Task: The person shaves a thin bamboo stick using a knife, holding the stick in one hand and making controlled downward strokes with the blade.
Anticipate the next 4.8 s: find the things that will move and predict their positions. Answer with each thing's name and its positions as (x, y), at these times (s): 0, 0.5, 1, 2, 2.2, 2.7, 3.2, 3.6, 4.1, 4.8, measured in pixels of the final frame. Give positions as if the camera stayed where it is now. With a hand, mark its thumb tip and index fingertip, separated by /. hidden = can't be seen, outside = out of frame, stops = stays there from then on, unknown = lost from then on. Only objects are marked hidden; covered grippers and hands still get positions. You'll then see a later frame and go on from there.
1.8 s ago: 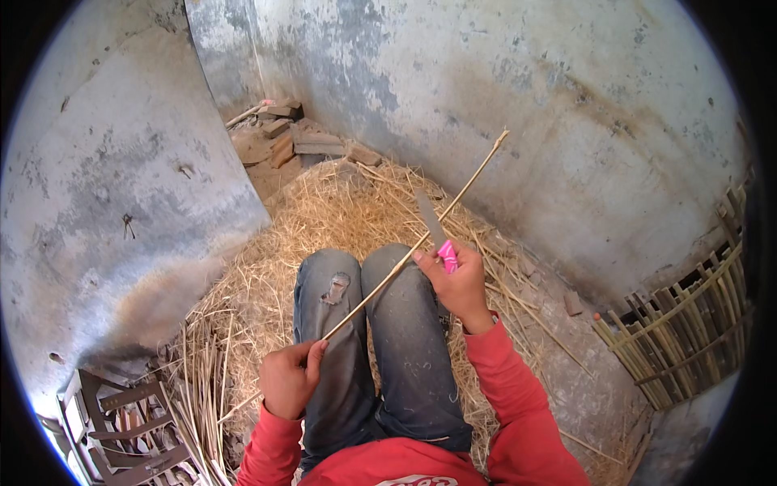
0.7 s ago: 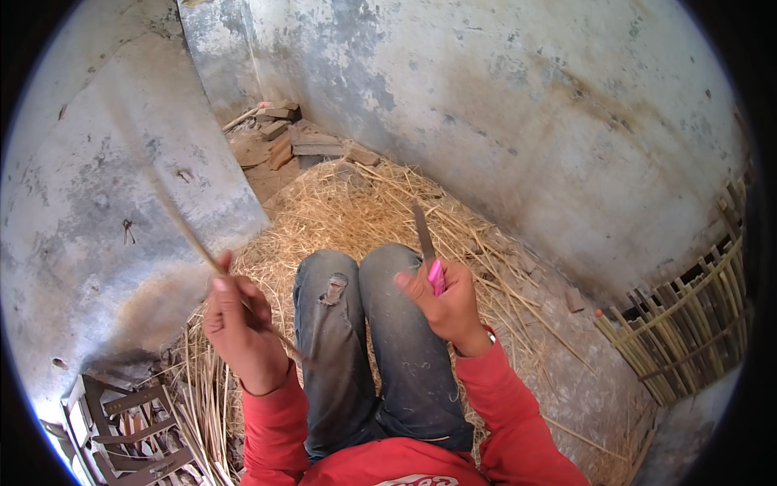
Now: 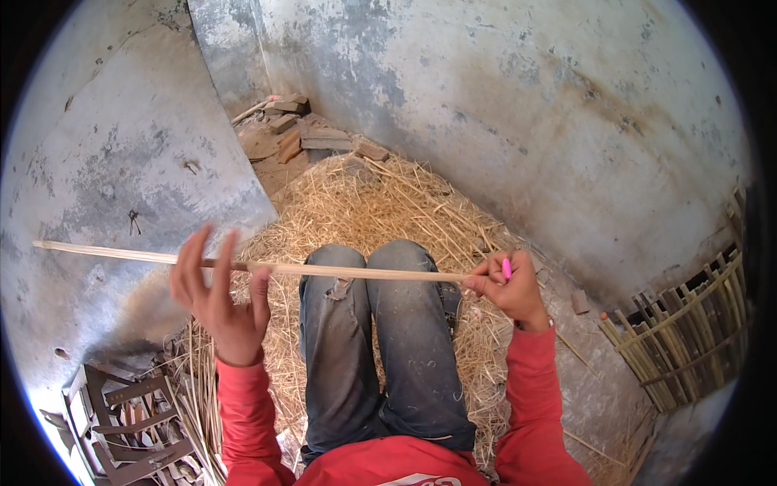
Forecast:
thin bamboo stick: (253, 267) (384, 279) (397, 289) (391, 294) (369, 321) (377, 305) (387, 298) (362, 327) (354, 328) (352, 308)
knife with pink handle: (506, 267) (473, 232) (411, 290) (410, 281) (482, 233) (436, 268) (407, 282) (438, 243) (453, 235) (467, 192)
left hand: (243, 265)/(214, 233) (345, 327)/(341, 330) (383, 314)/(382, 306) (364, 338)/(364, 329) (340, 369)/(340, 357) (354, 343)/(354, 337) (364, 340)/(364, 333) (324, 382)/(324, 373) (302, 393)/(302, 384) (302, 377)/(303, 370)
right hand: (470, 281)/(505, 285) (463, 257)/(474, 256) (412, 299)/(435, 308) (412, 288)/(436, 295) (475, 227)/(487, 245) (437, 272)/(452, 286) (407, 293)/(434, 303) (437, 250)/(460, 267) (448, 242)/(466, 260) (463, 193)/(480, 214)

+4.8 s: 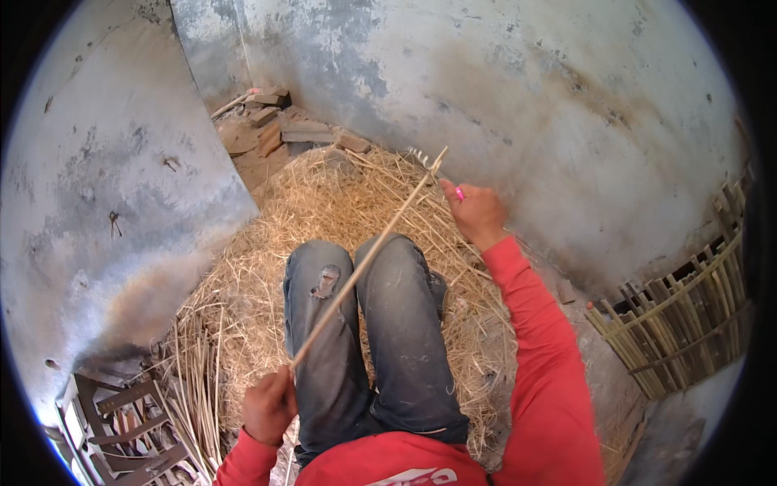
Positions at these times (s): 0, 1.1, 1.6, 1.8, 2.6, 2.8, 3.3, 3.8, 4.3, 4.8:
thin bamboo stick: (335, 305) (308, 323) (322, 321) (323, 320) (326, 314) (336, 315) (350, 317) (353, 315) stops
knife with pink handle: (447, 183) (450, 197) (437, 192) (440, 191) (439, 220) (392, 270) (463, 196) (462, 212) (451, 213) (456, 207)
left hand: (289, 379)/(289, 372) (261, 391)/(260, 381) (278, 383)/(278, 381) (280, 381)/(280, 378) (277, 376)/(278, 375) (296, 372)/(296, 371) (302, 370)/(301, 370) (308, 363)/(307, 362) stops
right hand: (443, 185)/(461, 205) (444, 185)/(448, 210) (444, 194)/(454, 221) (446, 192)/(454, 222) (445, 222)/(453, 256) (413, 263)/(432, 289) (469, 197)/(473, 228) (468, 212)/(467, 241) stops

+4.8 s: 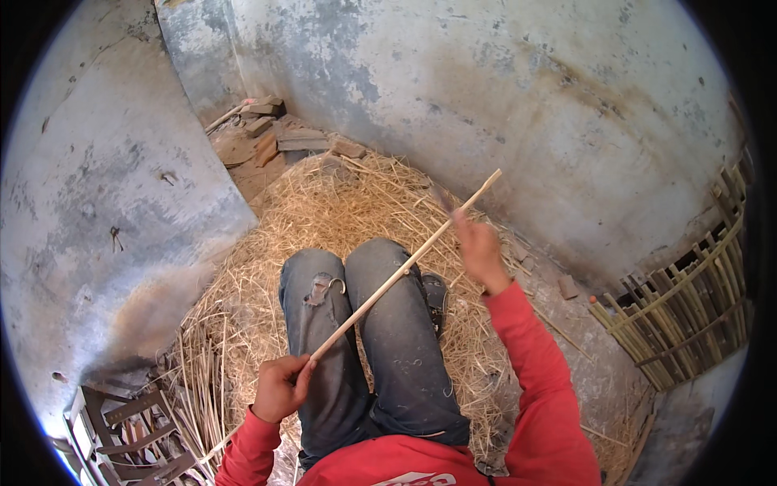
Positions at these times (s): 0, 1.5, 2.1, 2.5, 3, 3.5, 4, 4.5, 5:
thin bamboo stick: (354, 317) (369, 295) (378, 286) (375, 289) (371, 289) (375, 284) (375, 294) (370, 279) (371, 280)
knife with pink handle: (450, 210) (398, 258) (385, 264) (421, 215) (388, 253) (386, 268) (397, 256) (385, 275) (404, 243)
left hand: (311, 365)/(311, 363) (347, 330)/(343, 328) (366, 309)/(362, 310) (367, 307)/(363, 308) (364, 308)/(358, 309) (364, 305)/(361, 308) (367, 315)/(366, 305) (364, 304)/(365, 300) (360, 307)/(365, 308)
right hand: (458, 214)/(463, 245) (407, 260)/(422, 282) (400, 265)/(411, 285) (425, 229)/(437, 261) (402, 252)/(419, 279) (406, 265)/(420, 289) (388, 277)/(412, 287) (382, 299)/(395, 305) (397, 257)/(407, 264)

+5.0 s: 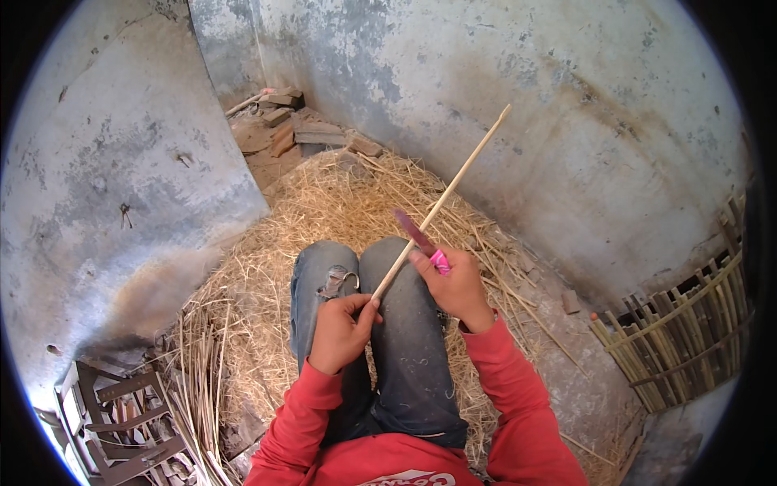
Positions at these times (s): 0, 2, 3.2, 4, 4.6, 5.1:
thin bamboo stick: (388, 277) (365, 308) (385, 289) (356, 314) (380, 291) (390, 282)
knife with pink handle: (425, 243) (442, 214) (406, 272) (436, 217) (399, 251) (401, 253)
left hand: (375, 303)/(379, 304) (336, 349)/(337, 337) (377, 308)/(374, 305) (321, 357)/(323, 346) (364, 320)/(362, 318) (386, 296)/(380, 303)
right hand: (417, 256)/(425, 264) (451, 218)/(453, 242) (418, 268)/(429, 294) (448, 219)/(452, 244) (412, 256)/(420, 279) (413, 256)/(425, 283)

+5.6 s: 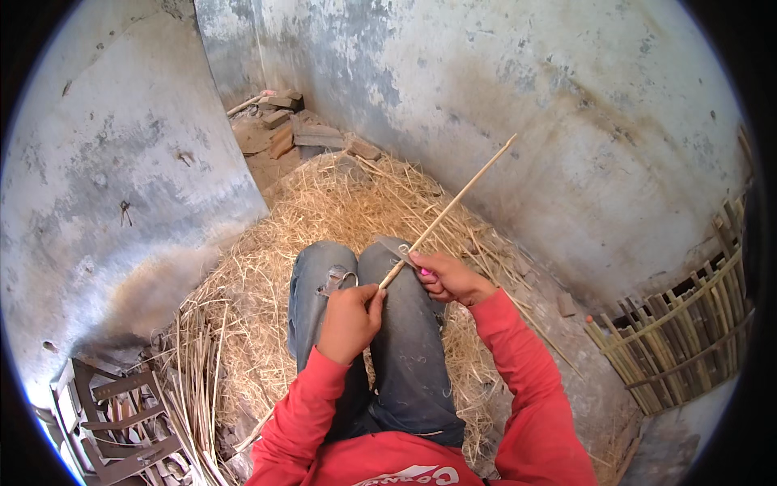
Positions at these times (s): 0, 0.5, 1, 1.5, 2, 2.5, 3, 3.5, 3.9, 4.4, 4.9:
thin bamboo stick: (387, 281) (378, 295) (382, 291) (392, 289) (393, 287) (370, 301) (390, 283) stops
knife with pink handle: (410, 261) (411, 249) (408, 248) (436, 248) (433, 245) (477, 202) (412, 251) (407, 263) (426, 246) (410, 263) (429, 245)
left hand: (382, 295)/(377, 300) (315, 357)/(317, 336) (342, 342)/(344, 336) (352, 336)/(355, 331) (330, 354)/(338, 357) (294, 371)/(298, 369) (334, 345)/(339, 346) (352, 331)/(353, 331) (336, 347)/(335, 348) (336, 345)/(341, 346) (344, 343)/(346, 342)
right hand: (414, 251)/(433, 279) (422, 250)/(431, 278) (420, 249)/(429, 278) (443, 245)/(445, 277) (427, 255)/(437, 265) (482, 205)/(482, 231) (422, 254)/(429, 281) (419, 257)/(427, 288) (434, 248)/(436, 271) (419, 259)/(433, 284) (417, 260)/(425, 270)

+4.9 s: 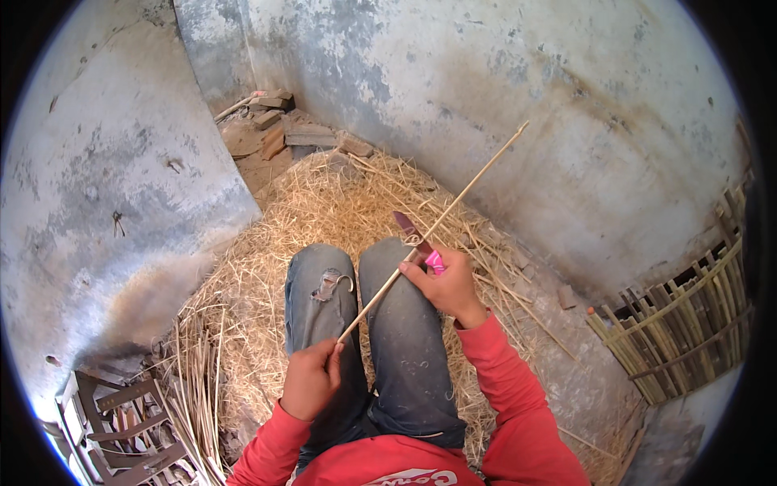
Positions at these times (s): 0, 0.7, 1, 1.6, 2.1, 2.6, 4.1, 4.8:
thin bamboo stick: (388, 283) (340, 190) (371, 199) (353, 181) (339, 185) (348, 192) (342, 190) (350, 197)
knife with pink handle: (421, 244) (405, 89) (414, 122) (441, 129) (345, 198) (397, 129) (377, 157) (367, 176)
left hand: (338, 348)/(341, 346) (297, 296)/(310, 294) (325, 299)/(336, 298) (336, 225)/(346, 215) (325, 231)/(335, 221) (330, 237)/(338, 227) (318, 236)/(334, 234) (324, 241)/(345, 241)
right hand: (409, 260)/(419, 270) (385, 117)/(401, 119) (395, 140)/(394, 149) (420, 130)/(413, 138) (365, 198)/(361, 184) (400, 143)/(404, 127) (375, 159)/(390, 176) (370, 177)/(392, 194)

